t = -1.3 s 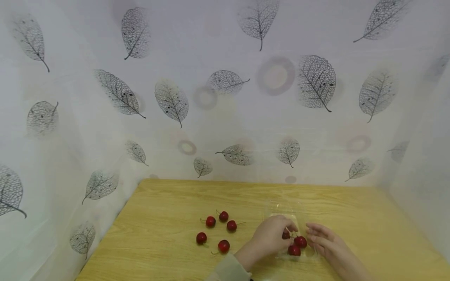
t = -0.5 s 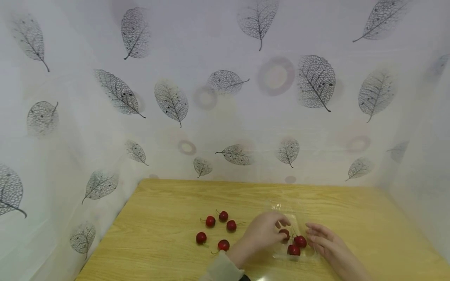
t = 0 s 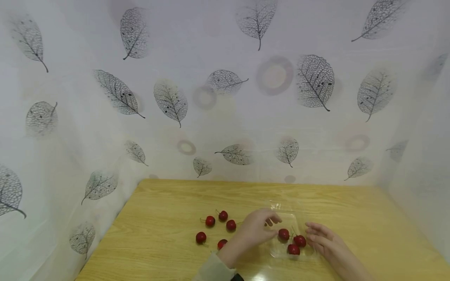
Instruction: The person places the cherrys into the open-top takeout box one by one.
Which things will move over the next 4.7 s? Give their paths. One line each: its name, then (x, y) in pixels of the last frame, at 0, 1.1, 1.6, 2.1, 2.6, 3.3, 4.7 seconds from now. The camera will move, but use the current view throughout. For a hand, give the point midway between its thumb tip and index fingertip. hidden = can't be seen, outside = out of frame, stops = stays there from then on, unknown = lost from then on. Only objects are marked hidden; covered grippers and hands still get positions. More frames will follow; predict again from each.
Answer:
left hand: (279, 229) (263, 233) (255, 231) (247, 230) (237, 229) (223, 227) (205, 229)

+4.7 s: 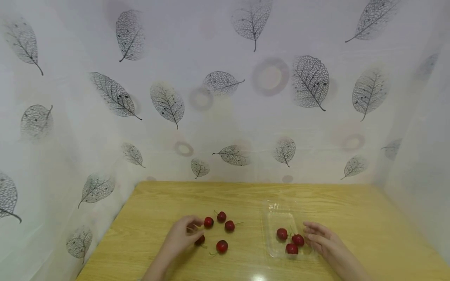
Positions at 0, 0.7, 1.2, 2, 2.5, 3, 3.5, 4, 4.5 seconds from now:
dark red cherry: (200, 239) (200, 239) (199, 238) (200, 234) (205, 230) (213, 229) (222, 226) (236, 225) (247, 223)
left hand: (203, 230) (201, 238) (201, 240) (202, 235) (207, 233) (215, 231) (225, 228) (239, 226) (250, 224)

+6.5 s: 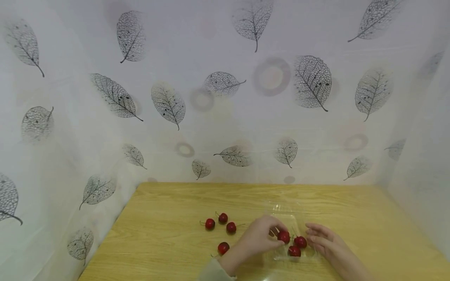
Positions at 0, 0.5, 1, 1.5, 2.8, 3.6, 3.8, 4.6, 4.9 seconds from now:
left hand: (286, 240) (285, 244) (285, 243) (286, 241) (269, 232) (252, 227) (246, 224) (228, 219) (222, 218)

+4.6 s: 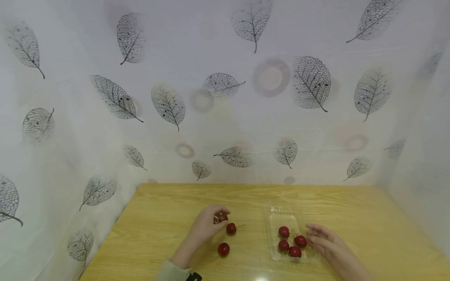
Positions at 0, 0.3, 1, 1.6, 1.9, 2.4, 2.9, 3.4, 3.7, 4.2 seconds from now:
left hand: (228, 220) (222, 218) (214, 218) (211, 221) (211, 223) (211, 226) (212, 228) (213, 228) (213, 227) (215, 224)

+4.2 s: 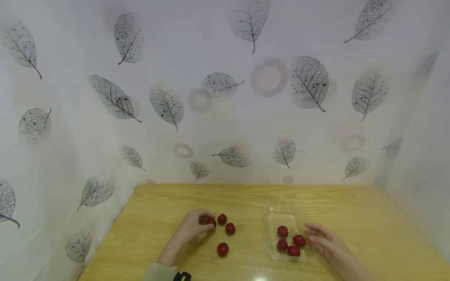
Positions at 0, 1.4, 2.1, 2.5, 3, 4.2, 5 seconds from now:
red cherry: (211, 223) (232, 217) (245, 215) (252, 216) (262, 218) (285, 228) (285, 232)
left hand: (214, 224) (234, 218) (249, 215) (256, 217) (265, 219) (289, 230) (292, 237)

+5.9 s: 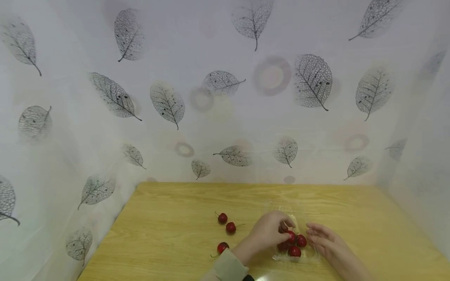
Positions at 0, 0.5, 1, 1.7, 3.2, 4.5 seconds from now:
left hand: (292, 234) (288, 229) (280, 226) (268, 222) (237, 212) (223, 214)

